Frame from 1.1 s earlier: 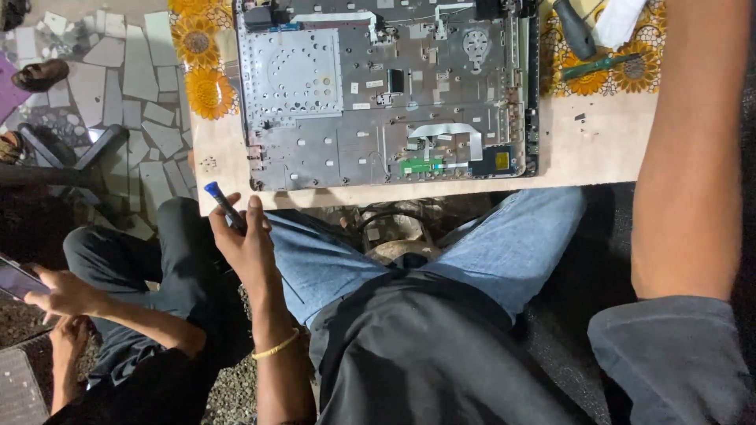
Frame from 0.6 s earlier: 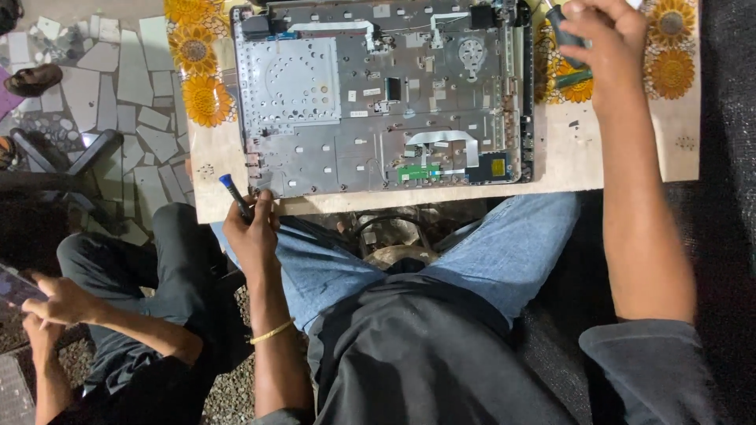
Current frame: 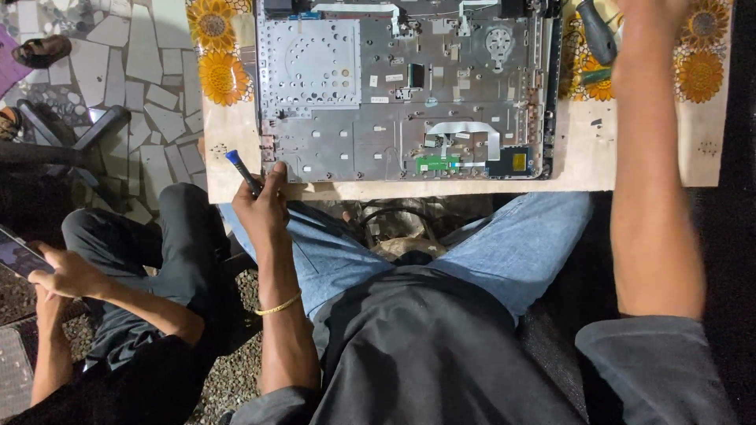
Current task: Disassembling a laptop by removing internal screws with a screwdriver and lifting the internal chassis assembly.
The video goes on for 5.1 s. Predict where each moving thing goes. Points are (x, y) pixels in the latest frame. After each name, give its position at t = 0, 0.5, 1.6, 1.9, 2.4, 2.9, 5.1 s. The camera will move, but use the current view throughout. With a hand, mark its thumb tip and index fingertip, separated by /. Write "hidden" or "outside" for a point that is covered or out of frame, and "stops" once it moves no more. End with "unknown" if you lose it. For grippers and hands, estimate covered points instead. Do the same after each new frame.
blue-capped black screwdriver: (250, 181) (266, 199) (254, 260) (475, 285) (649, 104) (646, 73) (646, 73)
gray metal laptop palmrest chassis panel: (400, 85) (405, 96) (418, 112) (410, 112) (394, 120) (395, 123) (596, 217)
left hand: (276, 167)/(268, 192) (293, 191)/(290, 213) (300, 255)/(276, 248) (460, 295)/(459, 284) (552, 251)/(548, 241) (553, 232)/(537, 235) (625, 113)/(617, 72)
right hand: (606, 5)/outside outside (597, 146)/(578, 135) (596, 148)/(573, 141) (591, 154)/(573, 148) (586, 157)/(582, 151) outside

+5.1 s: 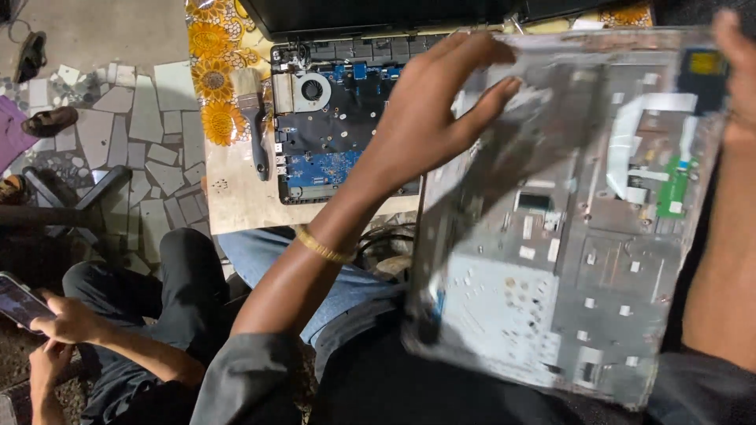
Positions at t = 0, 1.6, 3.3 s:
gray metal laptop palmrest chassis panel: (567, 213) (433, 35) (424, 15)
left hand: (515, 80)/(506, 55) outside/(191, 13) (326, 15)/outside
right hand: (704, 17)/(679, 30) (637, 1)/outside (557, 6)/outside

